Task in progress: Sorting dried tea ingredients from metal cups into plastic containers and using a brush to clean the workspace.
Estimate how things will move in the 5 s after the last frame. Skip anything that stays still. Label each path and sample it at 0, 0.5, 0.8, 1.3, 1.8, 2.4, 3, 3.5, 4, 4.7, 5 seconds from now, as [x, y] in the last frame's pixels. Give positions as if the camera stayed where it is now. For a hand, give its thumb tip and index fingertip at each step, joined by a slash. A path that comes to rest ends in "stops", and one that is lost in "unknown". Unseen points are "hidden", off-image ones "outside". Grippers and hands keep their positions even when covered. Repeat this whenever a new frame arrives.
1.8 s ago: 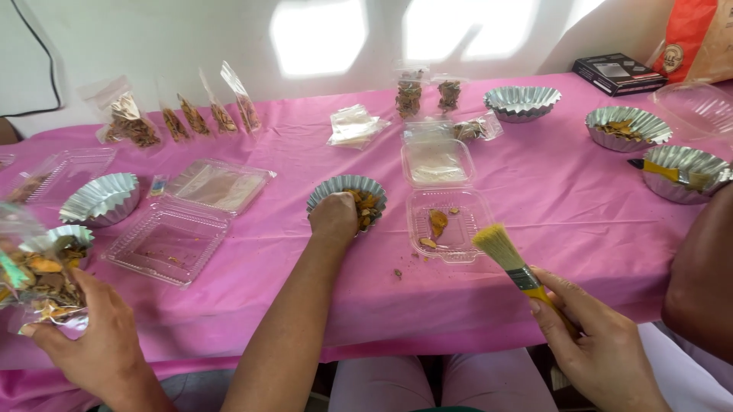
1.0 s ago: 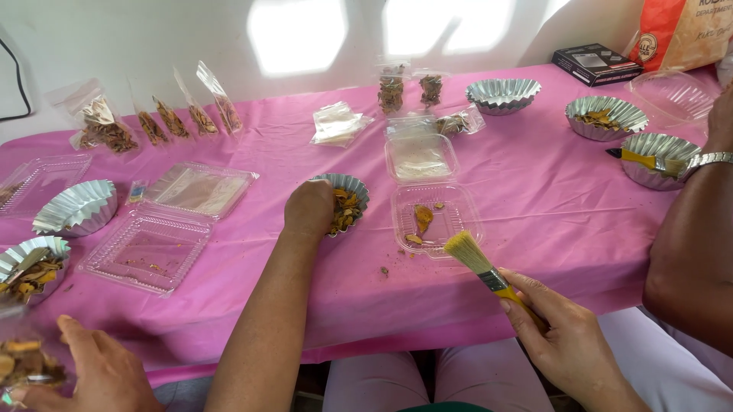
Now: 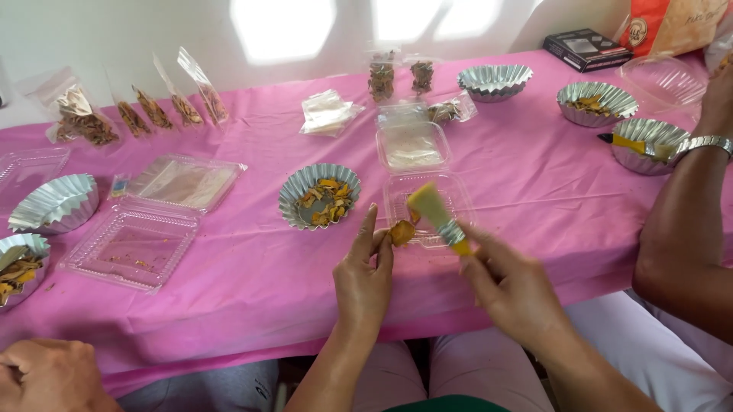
yellow-handled paintbrush: [451, 232] [425, 287] [475, 219] [467, 225] [448, 256] [441, 289] [472, 254] [502, 242] [505, 251] [489, 251] [470, 253]
round dried turmeric slice: [402, 232] [397, 229] [403, 232] [450, 254] [413, 244] [408, 244] [416, 245] [423, 210] [434, 203] stops
left hand: [385, 241]/[370, 207] [381, 241]/[361, 206] [385, 243]/[368, 209] [429, 274]/[417, 241] [406, 255]/[385, 220] [396, 255]/[374, 217] [401, 256]/[382, 216] [411, 226]/[410, 190] [349, 165]/[357, 172] [329, 181]/[334, 182] [352, 179]/[351, 162]
right hand: [465, 266]/[450, 227] [450, 294]/[427, 262] [480, 252]/[480, 210] [463, 257]/[463, 227] [470, 285]/[460, 247] [465, 310]/[444, 275] [485, 287]/[479, 245] [512, 275]/[512, 234] [517, 281]/[516, 242] [506, 279]/[502, 238] [486, 280]/[479, 242]

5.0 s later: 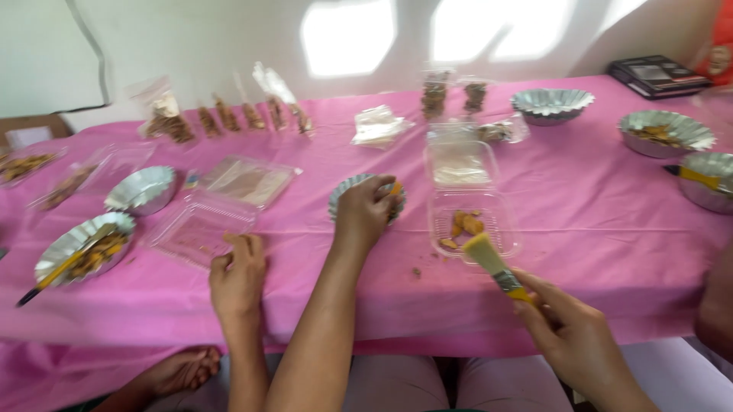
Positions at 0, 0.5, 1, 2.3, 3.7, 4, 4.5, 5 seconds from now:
yellow-handled paintbrush: [506, 280] [505, 226] [511, 226] [486, 280] [518, 293] [511, 293] [439, 267] [449, 266]
small dried turmeric piece: [395, 189] [435, 235] [447, 242] [444, 247] hidden hidden hidden hidden
left hand: [395, 196]/[395, 180] [420, 248]/[427, 198] [439, 253]/[439, 204] [437, 255]/[445, 248] [366, 210]/[377, 212] [365, 198]/[372, 199] [355, 199]/[358, 197] [364, 190]/[362, 190]
right hand: [521, 310]/[517, 270] [509, 260]/[506, 224] [511, 252]/[514, 216] [504, 304]/[487, 264] [537, 319]/[524, 277] [529, 319]/[516, 278] [460, 286]/[438, 247] [466, 283]/[449, 250]

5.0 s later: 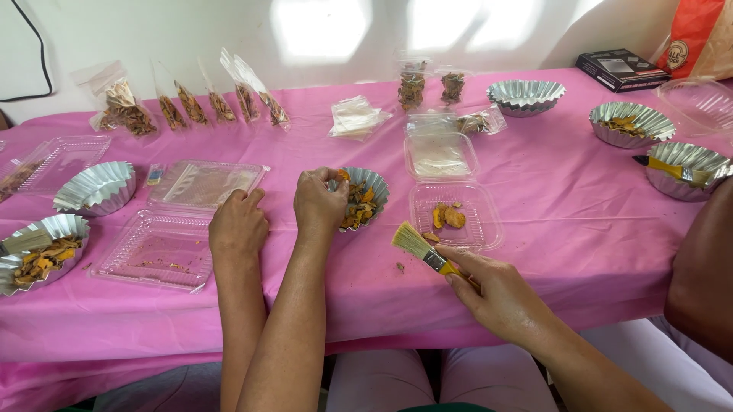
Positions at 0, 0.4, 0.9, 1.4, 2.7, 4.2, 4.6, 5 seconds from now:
yellow-handled paintbrush: [435, 260] [435, 258] [437, 208] [455, 206] [446, 223] [453, 277] [459, 306] [454, 309]
thin orange turmeric strip: [342, 175] [342, 168] [390, 213] [409, 219] [426, 243] [416, 238] [443, 220] hidden
left hand: [345, 183]/[342, 182] [339, 177]/[344, 177] [389, 224]/[391, 223] [405, 228]/[407, 226] [422, 242]/[424, 237] [412, 235]/[418, 235] [444, 207]/[438, 211] [348, 205]/[351, 201]
right hand: [453, 276]/[435, 244] [453, 276]/[435, 243] [452, 234]/[437, 201] [468, 240]/[455, 204] [452, 251]/[453, 217] [473, 299]/[455, 262] [479, 323]/[460, 291] [474, 327]/[455, 295]

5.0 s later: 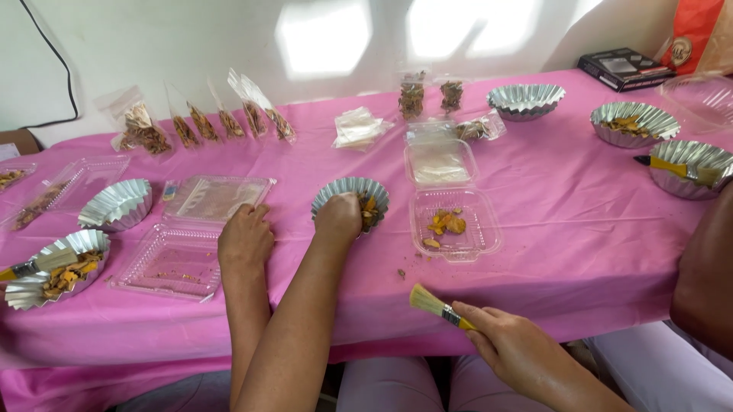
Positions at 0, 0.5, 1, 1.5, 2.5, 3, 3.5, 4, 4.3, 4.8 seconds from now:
yellow-handled paintbrush: [451, 315] [449, 312] [427, 223] [442, 225] [449, 219] [461, 211] [448, 227] [461, 247] [460, 306] [461, 312]
small dried turmeric sliver: hidden [350, 196] [389, 230] [392, 235] [424, 240] [429, 245] [425, 245] [424, 246] hidden hidden
left hand: [348, 215]/[352, 211] [341, 201]/[351, 197] [387, 235]/[390, 230] [389, 238]/[393, 231] [416, 239]/[420, 236] [425, 244]/[422, 231] [424, 246]/[419, 240] [409, 250]/[416, 250] [421, 229]/[422, 234] [356, 216]/[364, 218]
right hand: [471, 332]/[452, 301] [468, 330]/[451, 296] [443, 255]/[434, 228] [454, 260]/[443, 228] [441, 242]/[448, 211] [452, 241]/[455, 209] [450, 254]/[453, 220] [473, 278]/[464, 240] [478, 323]/[459, 291] [478, 332]/[463, 301]

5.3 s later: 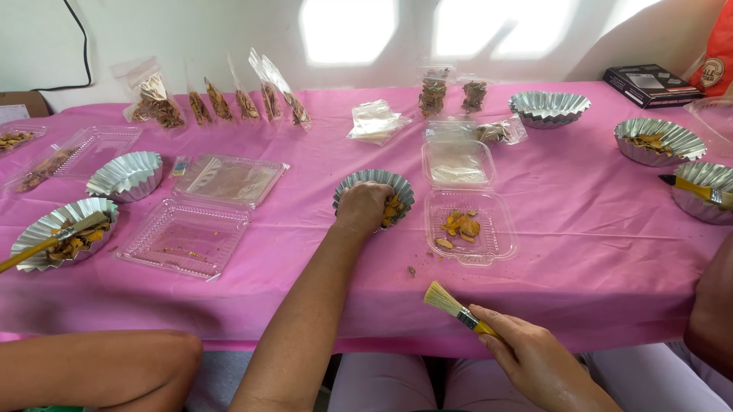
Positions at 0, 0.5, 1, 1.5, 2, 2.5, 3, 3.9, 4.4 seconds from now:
yellow-handled paintbrush: [468, 318] [465, 321] [455, 312] [419, 247] [437, 278] [453, 270] [488, 233] [473, 279] [486, 298]
curved dried turmeric slice: hidden hidden [361, 196] [388, 216] [401, 222] [411, 226] [463, 261] [435, 248] [442, 250]
left hand: [377, 204]/[386, 206] [375, 212]/[384, 207] [355, 197]/[362, 191] [379, 223]/[375, 187] [390, 228]/[383, 190] [403, 232]/[397, 193] [453, 263]/[454, 221] [430, 251]/[432, 249] [435, 243]/[437, 246]
right hand: [484, 338]/[470, 304] [480, 341]/[468, 309] [470, 331]/[459, 299] [440, 270]/[420, 237] [450, 287]/[421, 252] [471, 293]/[456, 256] [468, 268]/[462, 249] [496, 315]/[475, 266] [508, 329]/[489, 280]

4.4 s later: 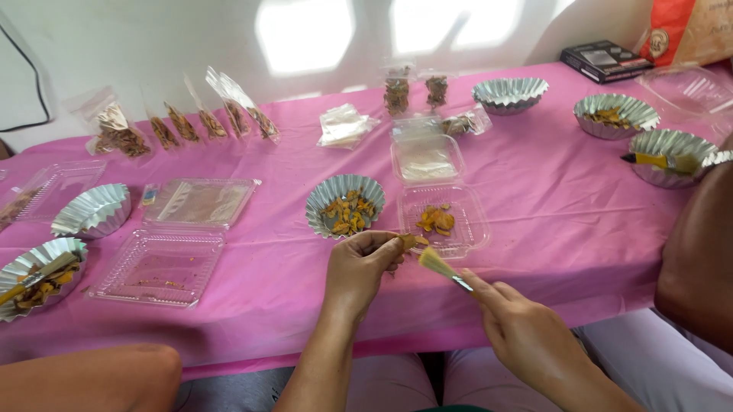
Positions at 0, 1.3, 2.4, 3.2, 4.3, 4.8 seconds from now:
yellow-handled paintbrush: [463, 283] [484, 275] [454, 201] [437, 268] [433, 254] [434, 274]
left hand: [405, 235]/[408, 238] [348, 192]/[350, 194] [399, 236]/[403, 224] [390, 233]/[396, 223] [398, 236]/[401, 219] [400, 230]/[400, 222]
right hand: [487, 310]/[463, 265] [507, 303]/[486, 261] [464, 239]/[460, 194] [465, 288]/[436, 255] [459, 275]/[435, 235] [457, 297]/[426, 260]

